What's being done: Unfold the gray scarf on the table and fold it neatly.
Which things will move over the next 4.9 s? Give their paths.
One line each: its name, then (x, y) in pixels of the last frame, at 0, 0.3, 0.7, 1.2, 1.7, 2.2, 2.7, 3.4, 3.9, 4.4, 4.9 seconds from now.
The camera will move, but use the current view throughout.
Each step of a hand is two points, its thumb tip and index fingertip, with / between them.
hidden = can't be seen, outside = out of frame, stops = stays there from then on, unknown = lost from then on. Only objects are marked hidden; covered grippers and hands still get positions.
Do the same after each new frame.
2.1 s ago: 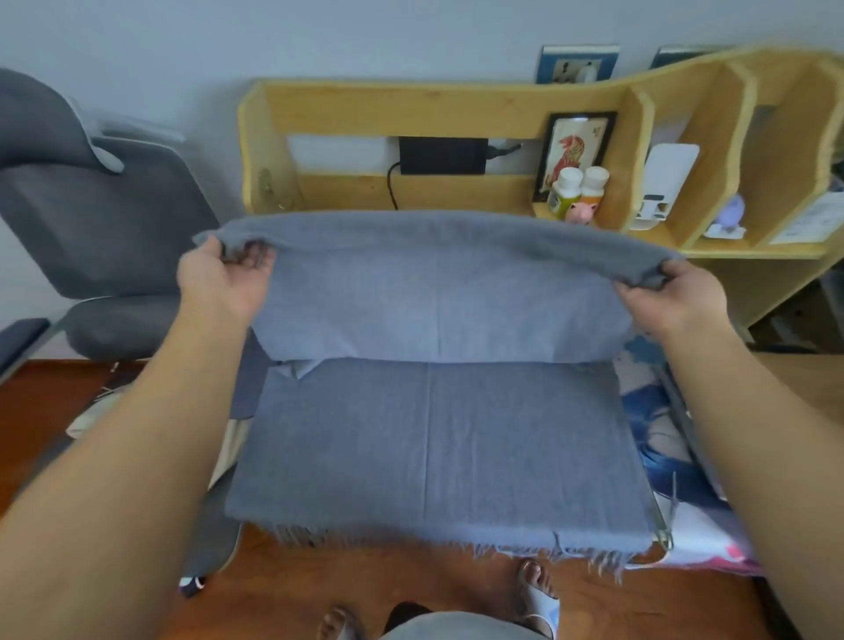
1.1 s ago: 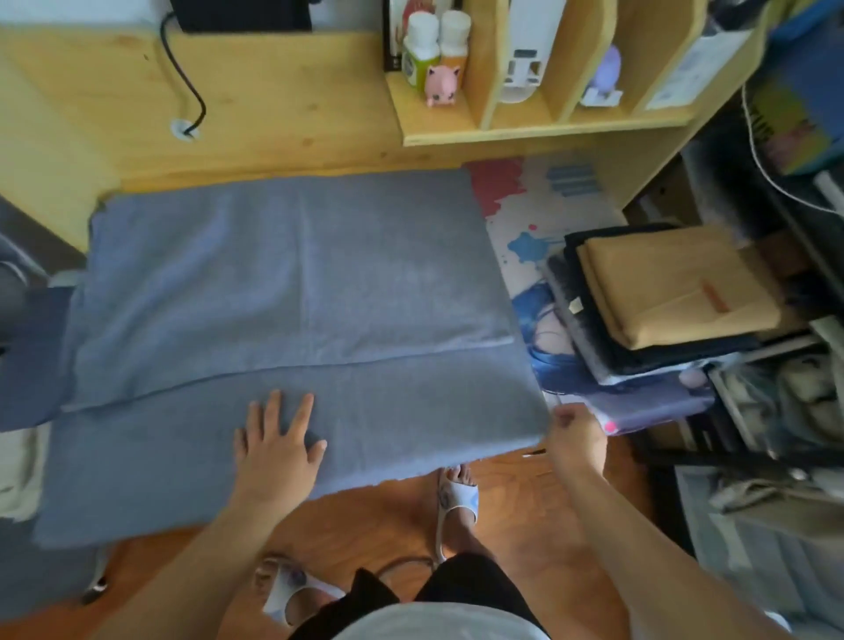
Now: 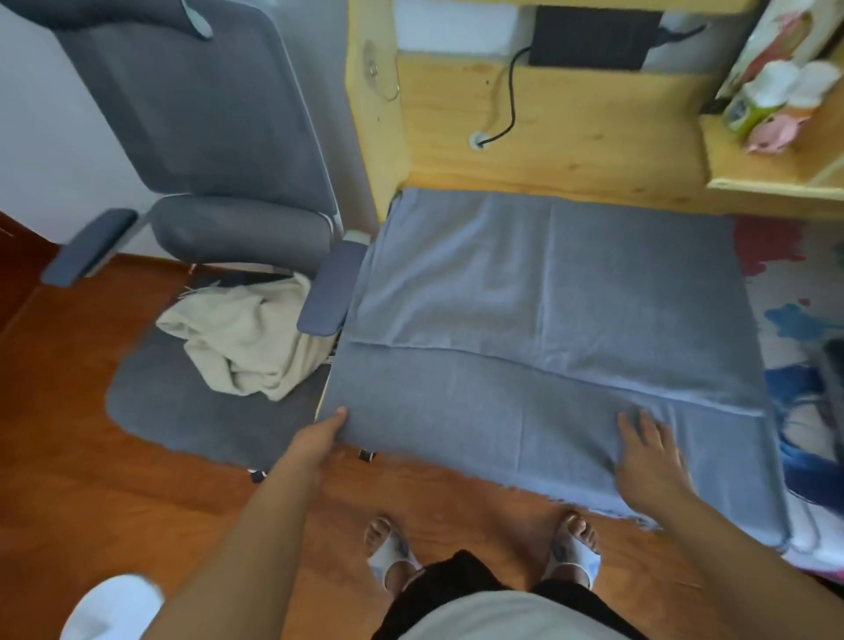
gray scarf: (543, 350) (539, 349) (539, 357) (526, 359) (526, 357) (518, 350) (516, 350) (524, 345) (544, 345) (543, 346) (557, 352)
left hand: (350, 412)/(337, 427) (347, 423)/(345, 430) (393, 433)/(399, 428) (366, 373)/(360, 389) (351, 449)/(355, 420) (326, 438)/(340, 430) (337, 422)/(336, 427) (332, 422)/(332, 428) (329, 417)/(325, 423) (331, 439)/(331, 443) (350, 438)/(350, 444)
right hand: (617, 461)/(627, 410) (608, 459)/(616, 413) (369, 400)/(372, 419) (375, 410)/(365, 416) (369, 424)/(369, 416) (344, 433)/(333, 415) (349, 450)/(332, 438) (369, 435)/(374, 396) (537, 416)/(559, 390) (441, 413)/(447, 375) (374, 454)/(381, 415)

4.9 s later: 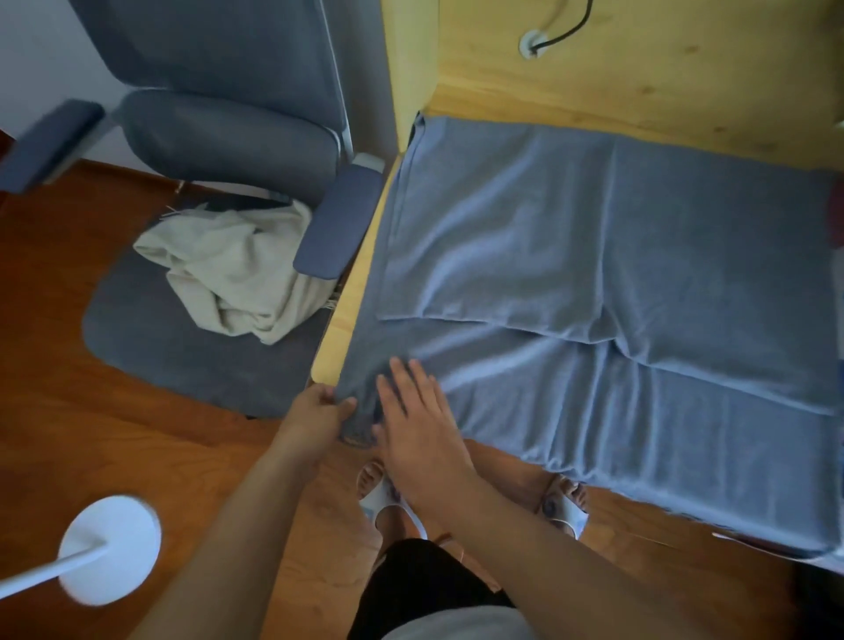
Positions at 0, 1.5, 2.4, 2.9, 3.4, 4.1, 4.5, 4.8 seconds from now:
gray scarf: (604, 323) (559, 301) (558, 302) (558, 301) (566, 303) (559, 313) (581, 302) (570, 290)
left hand: (351, 399)/(351, 406) (519, 339)/(509, 299) (525, 327)/(513, 288) (581, 374)/(569, 321) (582, 373)/(572, 320) (439, 334)/(451, 287) (483, 73)/(495, 64) (424, 241)/(402, 216)
right hand: (378, 422)/(388, 377) (735, 442)/(768, 417) (777, 483)/(813, 455) (813, 531)/(833, 543) outside (784, 376)/(787, 382) outside (771, 308)/(782, 297)

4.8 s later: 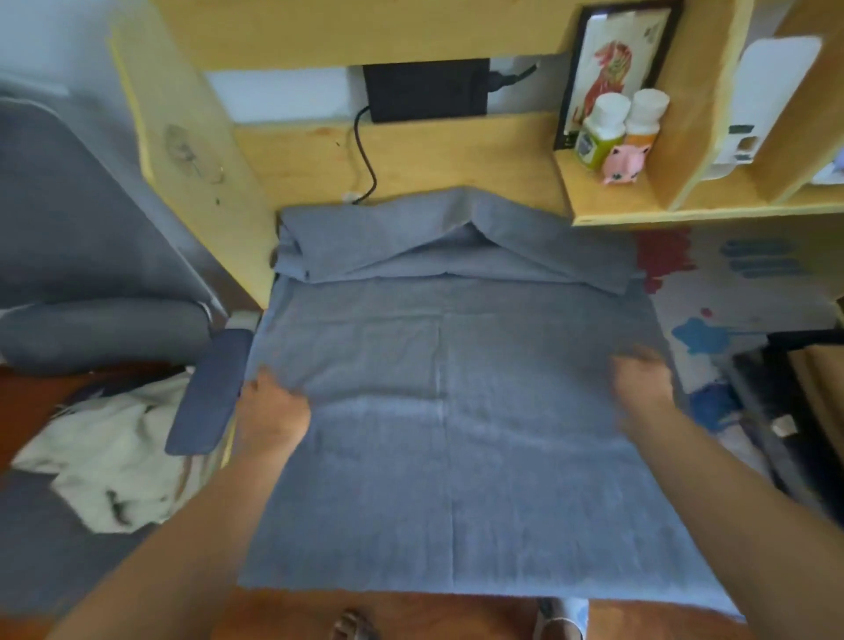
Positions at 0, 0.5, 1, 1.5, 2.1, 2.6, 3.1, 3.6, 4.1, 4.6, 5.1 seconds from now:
gray scarf: (448, 389) (465, 398) (467, 395) (452, 392) (457, 390) (464, 384) (455, 374) (459, 371) (454, 386) (452, 398) (446, 389)
left hand: (288, 391)/(266, 370) (294, 435)/(249, 435) (278, 412)/(276, 415) (270, 389)/(266, 412) (267, 394)/(243, 415) (273, 402)/(254, 414) (282, 343)/(286, 351) (277, 332)/(273, 344) (279, 328)/(260, 317) (330, 393)/(316, 364) (453, 407)/(437, 373)
right hand: (609, 363)/(618, 349) (478, 439)/(499, 399) (431, 430)/(446, 386) (305, 447)/(320, 397) (399, 379)/(423, 350) (407, 347)/(431, 317) (342, 379)/(350, 335) (296, 371)/(304, 331) (382, 393)/(395, 360) (567, 384)/(591, 365) (641, 397)/(663, 370)

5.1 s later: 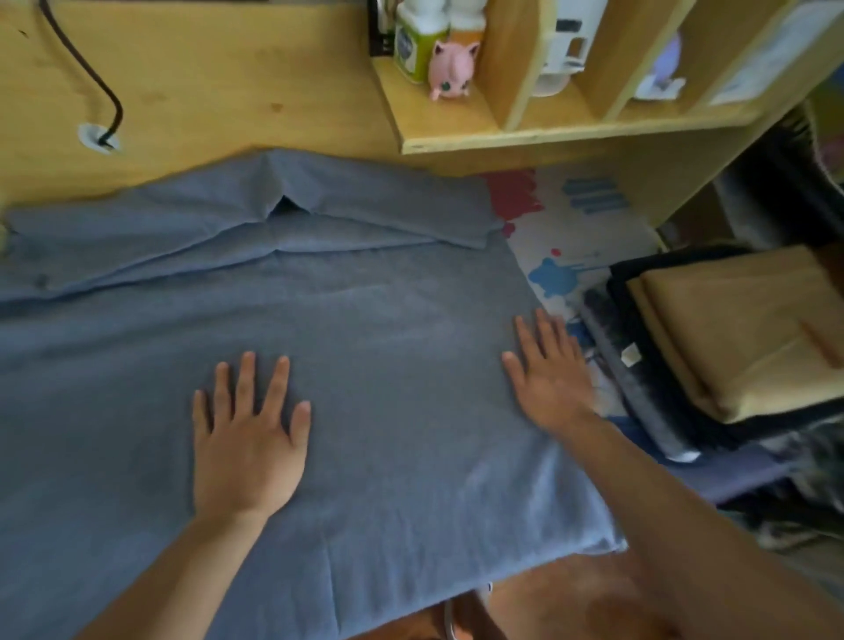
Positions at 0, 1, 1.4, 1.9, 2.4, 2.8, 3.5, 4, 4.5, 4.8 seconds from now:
gray scarf: (297, 383) (312, 377) (310, 377) (306, 387) (311, 415) (322, 424) (318, 381) (310, 349) (312, 375) (320, 383)
left hand: (299, 407)/(275, 366) (298, 406)/(275, 362) (298, 406)/(273, 362) (302, 401)/(277, 359) (226, 565)/(194, 514) (164, 435)/(148, 394) (234, 319)/(228, 280) (35, 244)/(48, 237) (182, 361)/(160, 326) (181, 356)/(162, 321)
right hand: (509, 351)/(527, 318) (489, 251)/(517, 231) (496, 267)/(518, 248) (562, 407)/(581, 383) (453, 484)/(466, 433) (271, 411)/(286, 370) (276, 336)/(286, 305) (448, 233)/(442, 200) (265, 354)/(271, 310) (481, 249)/(508, 238)

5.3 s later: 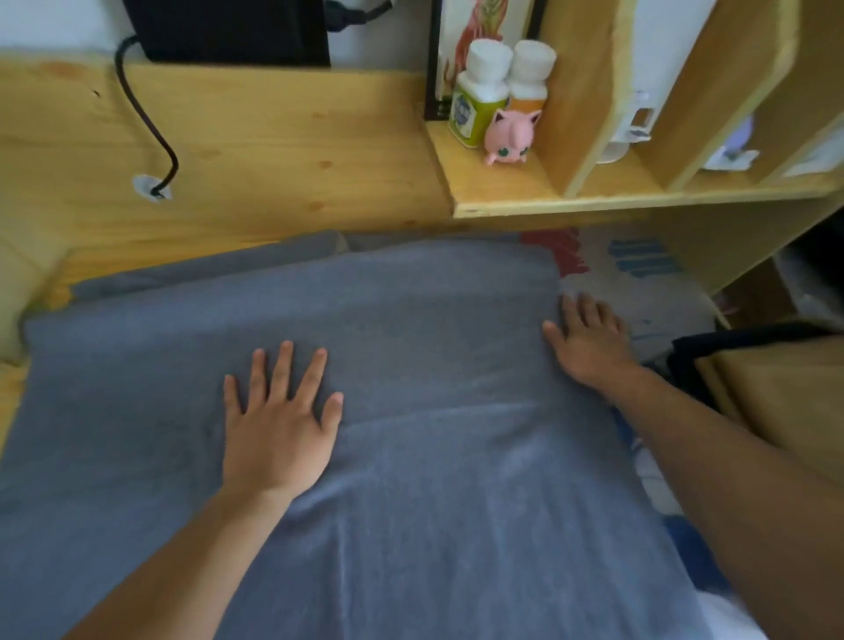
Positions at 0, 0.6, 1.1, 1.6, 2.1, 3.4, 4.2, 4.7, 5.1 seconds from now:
gray scarf: (340, 435) (362, 441) (357, 443) (344, 448) (332, 460) (301, 468) (329, 465) (342, 474) (356, 462)
left hand: (332, 393)/(316, 353) (360, 401)/(339, 358) (80, 392)/(68, 412) (43, 455)/(38, 453) (39, 465)/(41, 456) (27, 523)/outside outside (105, 481)/(60, 435) (131, 480)/(123, 438)
right hand: (550, 319)/(570, 296) (403, 342)/(415, 313) (314, 404)/(329, 364) (316, 438)/(326, 388) (195, 464)/(218, 394) (63, 526)/(70, 477) (259, 403)/(293, 348) (182, 502)/(197, 440) (461, 364)/(486, 335)

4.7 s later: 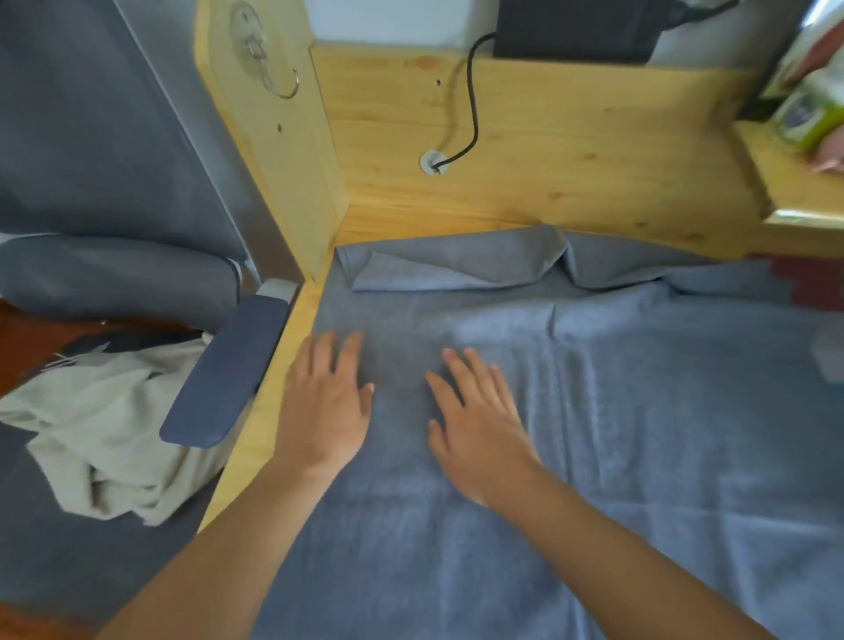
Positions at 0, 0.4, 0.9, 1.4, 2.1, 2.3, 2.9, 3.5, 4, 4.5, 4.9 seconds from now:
gray scarf: (561, 442) (564, 437) (550, 432) (548, 434) (566, 410) (571, 403) (578, 401) (570, 433) (585, 455) (594, 527) (576, 544)
left hand: (374, 385)/(349, 342) (392, 391)/(377, 358) (503, 391)/(488, 351) (514, 419)/(487, 384) (569, 367)/(555, 324) (570, 366)/(556, 323) (564, 370)/(553, 328) (449, 326)/(456, 294) (309, 286)/(315, 256) (341, 473)/(384, 452) (315, 508)/(325, 478)
right hand: (430, 419)/(436, 375) (692, 376)/(714, 354) (769, 378)/(791, 356) (763, 399)/(803, 385) (770, 328)/(797, 316) (694, 364)/(688, 332) (731, 320)/(708, 307) (766, 413)/(754, 377) (768, 418)/(757, 379) outside/(835, 450) (835, 560)/(832, 569)

